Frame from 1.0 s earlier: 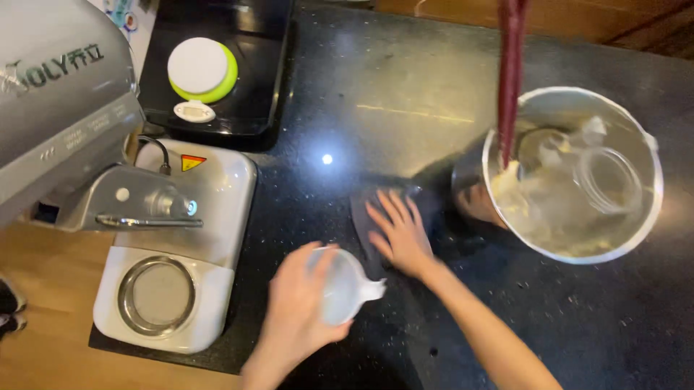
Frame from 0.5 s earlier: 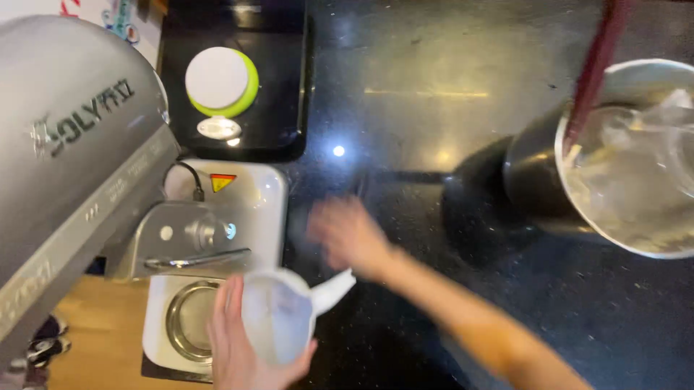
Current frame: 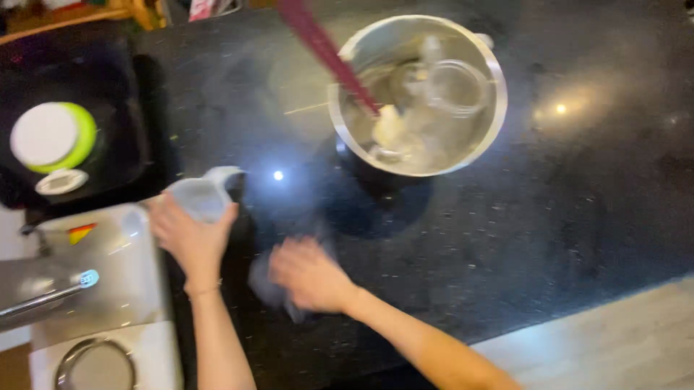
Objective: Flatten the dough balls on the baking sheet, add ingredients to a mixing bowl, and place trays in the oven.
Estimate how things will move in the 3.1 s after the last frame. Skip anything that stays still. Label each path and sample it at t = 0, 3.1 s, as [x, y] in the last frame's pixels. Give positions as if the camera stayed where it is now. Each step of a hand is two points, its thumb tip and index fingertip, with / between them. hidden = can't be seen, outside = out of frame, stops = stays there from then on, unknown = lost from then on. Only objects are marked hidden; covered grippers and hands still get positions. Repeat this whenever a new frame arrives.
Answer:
translucent plastic measuring cup: [200, 202] [253, 201]
dark gray cleaning cloth: [288, 276] [569, 102]
steel mixing bowl with spatula and containers: [414, 103] [277, 69]
left hand: [230, 208]/[159, 191] [309, 169]/[299, 163]
right hand: [296, 289]/[279, 265] [530, 95]/[547, 77]

